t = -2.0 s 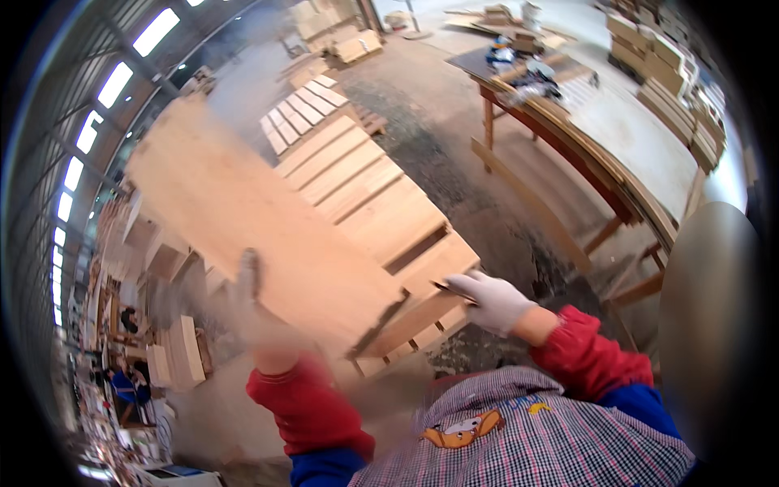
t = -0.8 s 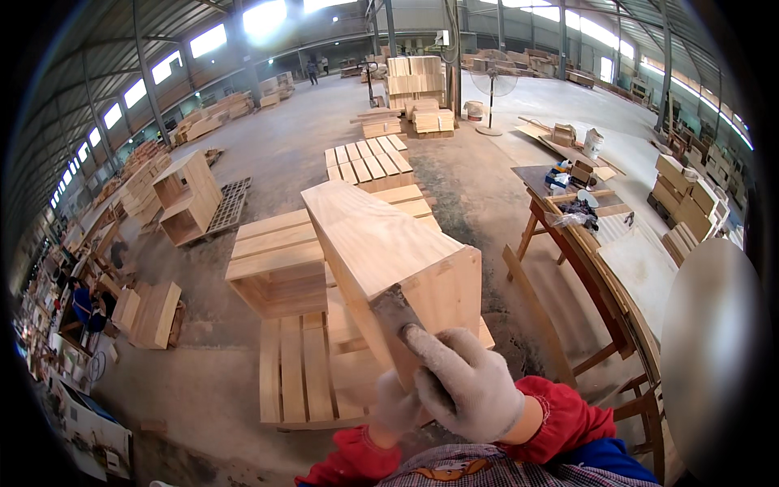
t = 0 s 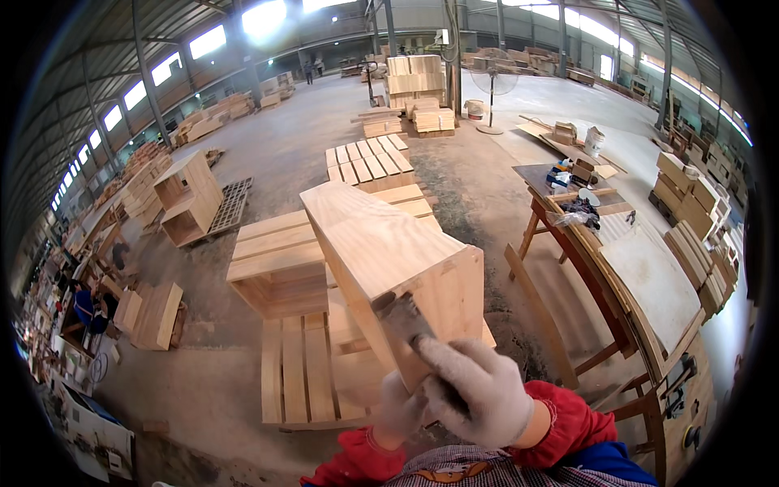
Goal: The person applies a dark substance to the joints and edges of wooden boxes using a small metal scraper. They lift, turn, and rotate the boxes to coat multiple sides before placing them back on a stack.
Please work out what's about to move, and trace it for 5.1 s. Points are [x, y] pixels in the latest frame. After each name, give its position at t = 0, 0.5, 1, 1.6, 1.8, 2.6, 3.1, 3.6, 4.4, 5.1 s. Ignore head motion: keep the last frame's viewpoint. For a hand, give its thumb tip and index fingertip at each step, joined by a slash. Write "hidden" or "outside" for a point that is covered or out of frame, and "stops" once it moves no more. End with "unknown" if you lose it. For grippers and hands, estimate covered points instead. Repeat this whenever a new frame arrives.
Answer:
long wooden drawer box: [392, 274] [395, 277] [394, 280] [392, 281] [390, 282] [392, 285] [389, 286] [389, 284] [390, 292] [391, 293]
small metal scraper: [413, 326] [419, 331] [456, 289] [455, 252] [419, 311] [473, 272] [413, 328] [410, 322] [539, 247] [518, 258]
left hand: [433, 379]/[437, 361] [436, 378]/[441, 370] [432, 378]/[438, 375] [429, 379]/[434, 373] [428, 381]/[435, 375] [426, 385]/[426, 376] [427, 383]/[433, 372] [428, 382]/[434, 373] [421, 389]/[420, 381] [417, 383]/[416, 372]
right hand: [437, 385]/[424, 339] [461, 375]/[441, 324] [515, 328]/[485, 291] [495, 309]/[475, 259] [494, 349]/[460, 318] [513, 313]/[495, 278] [466, 380]/[449, 339] [463, 374]/[451, 336] [577, 289]/[560, 262] [561, 291]/[549, 273]

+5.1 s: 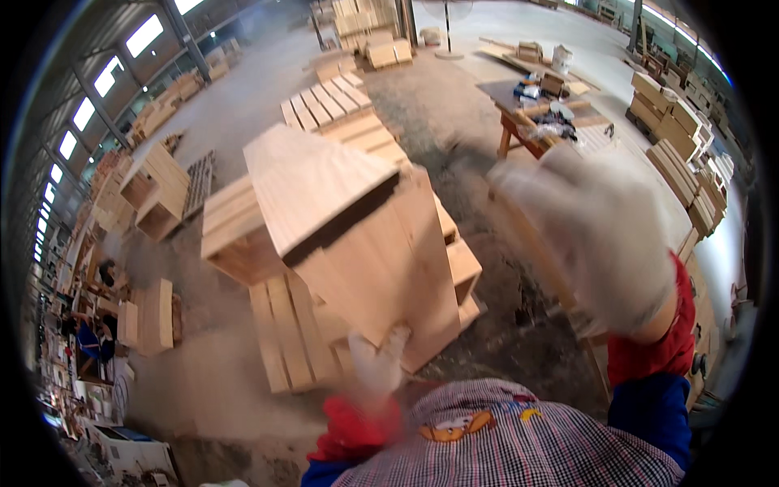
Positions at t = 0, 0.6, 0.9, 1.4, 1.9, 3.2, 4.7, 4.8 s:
long wooden drawer box: [351, 231] [381, 235] [397, 238] [323, 206] [324, 205] [380, 240] [383, 229] [388, 226]
small metal scraper: [477, 167] [514, 271] [519, 336] [465, 316] [452, 315] [539, 277] [513, 294] [510, 290]
left hand: [397, 326]/[395, 314] [472, 334]/[464, 315] [494, 335]/[484, 312] [306, 230]/[272, 195] [269, 212]/[272, 191] [303, 216]/[316, 194] [369, 190]/[368, 171] [365, 201]/[364, 175]
right hand: [539, 203]/[520, 182] [500, 278]/[496, 259] [513, 278]/[511, 275] [490, 349]/[473, 312] [477, 354]/[461, 315] [547, 296]/[541, 271] [511, 308]/[511, 282] [514, 307]/[512, 281]

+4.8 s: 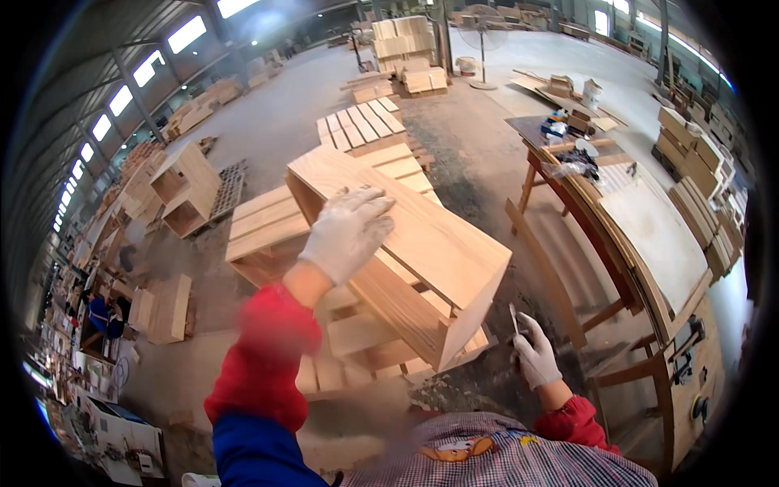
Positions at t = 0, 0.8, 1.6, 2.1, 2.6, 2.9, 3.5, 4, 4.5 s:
long wooden drawer box: [402, 252] [371, 240] [364, 239] [363, 238] [365, 242] [365, 242] [363, 246] stops
small metal scraper: [515, 323] [432, 318] [404, 287] [381, 290] [460, 241] [415, 265] [436, 249] [425, 247] [427, 250]
left hand: [382, 227]/[385, 203] [420, 331]/[425, 322] [406, 332]/[414, 320] [406, 329]/[414, 315] [405, 331]/[405, 326] [403, 328]/[405, 327] [397, 332]/[392, 319] [389, 330]/[386, 318] [383, 332]/[379, 312]
right hand: [517, 339]/[518, 315] [457, 352]/[441, 316] [449, 334]/[420, 285] [451, 335]/[408, 290] [501, 285]/[475, 248] [458, 308]/[432, 262] [493, 284]/[457, 250] [461, 285]/[440, 247] [483, 290]/[446, 252]

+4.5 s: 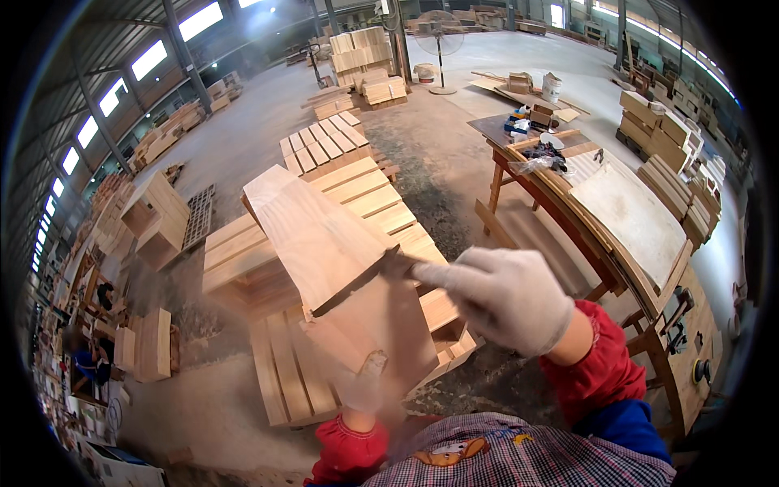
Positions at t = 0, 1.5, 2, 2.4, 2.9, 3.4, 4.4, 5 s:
long wooden drawer box: [338, 270] [334, 262] [333, 258] [334, 258] [332, 258] [334, 273] [314, 241] [310, 243]
small metal scraper: [407, 268] [374, 313] [353, 326] [359, 293] [344, 316] [432, 254] [415, 271] [433, 322]
left hand: [372, 352]/[364, 332] [381, 352]/[374, 328] [380, 354]/[380, 334] [379, 344]/[374, 325] [372, 348]/[363, 322] [352, 346]/[342, 328] [281, 260]/[288, 242] [295, 271]/[310, 259]
right hand: [468, 299]/[426, 268] [413, 361]/[382, 317] [393, 373]/[362, 332] [432, 323]/[390, 296] [422, 355]/[382, 323] [478, 282]/[445, 238] [392, 302]/[394, 276] [447, 354]/[434, 322]

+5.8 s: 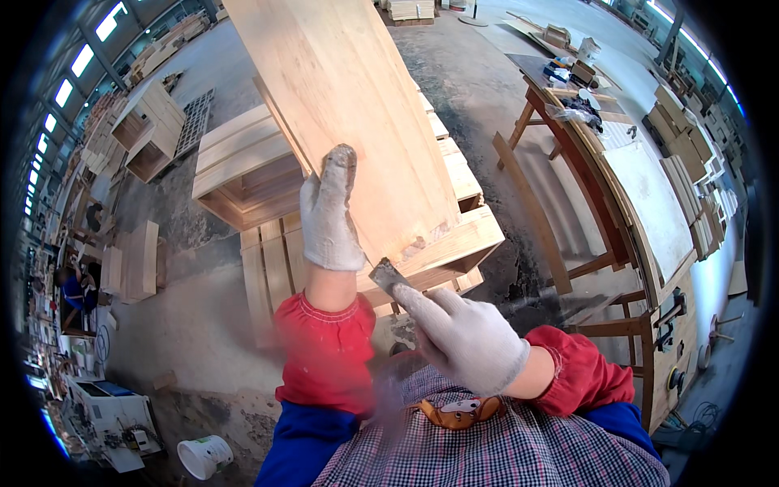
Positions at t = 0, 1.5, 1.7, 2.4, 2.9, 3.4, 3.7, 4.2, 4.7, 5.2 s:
long wooden drawer box: [351, 128] [346, 124] [342, 127] [340, 120] [336, 118] [333, 117] [336, 113] [336, 113] [335, 112] [327, 113]
small metal scraper: [392, 281] [420, 263] [415, 281] [442, 259] [416, 261] [420, 262] [426, 258] [420, 252] [453, 252] [452, 239]
left hand: [332, 150]/[353, 141] [330, 147]/[354, 140] [328, 149]/[349, 140] [322, 150]/[347, 139] [321, 158]/[334, 142] [318, 160]/[322, 141] [313, 159]/[327, 142] [320, 157]/[337, 137] [302, 164]/[321, 142] [288, 178]/[306, 151]
right hand: [425, 333]/[406, 288] [442, 308]/[428, 268] [445, 321]/[426, 280] [475, 301]/[458, 255] [440, 309]/[428, 264] [443, 303]/[431, 265] [446, 299]/[433, 261] [475, 279]/[441, 246] [475, 274]/[452, 259] [478, 270]/[460, 233]

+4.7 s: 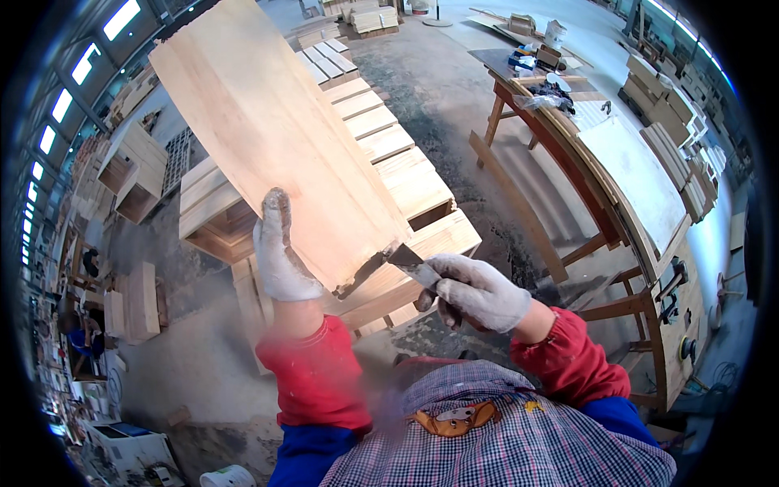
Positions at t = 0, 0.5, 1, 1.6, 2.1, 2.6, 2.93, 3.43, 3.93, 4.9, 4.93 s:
small metal scraper: [415, 267] [413, 254] [399, 257] [398, 259] [389, 286] [401, 250] [404, 263] [440, 228] [419, 254] [417, 262] [406, 266]
left hand: [259, 204]/[276, 180] [249, 219]/[265, 190] [256, 209]/[272, 181] [259, 214]/[269, 186] [261, 218]/[269, 188] [257, 206]/[274, 177] [259, 218]/[267, 187] [265, 214]/[262, 188] [274, 221]/[259, 193] [252, 216]/[265, 187] [254, 215]/[269, 186]
right hand: [440, 286]/[417, 274] [444, 281]/[419, 248] [438, 304]/[408, 264] [427, 305]/[407, 265] [419, 320]/[394, 287] [456, 260]/[417, 244] [460, 286]/[425, 263] [486, 260]/[455, 227] [452, 290]/[429, 257] [442, 300]/[420, 267] [440, 304]/[417, 271]

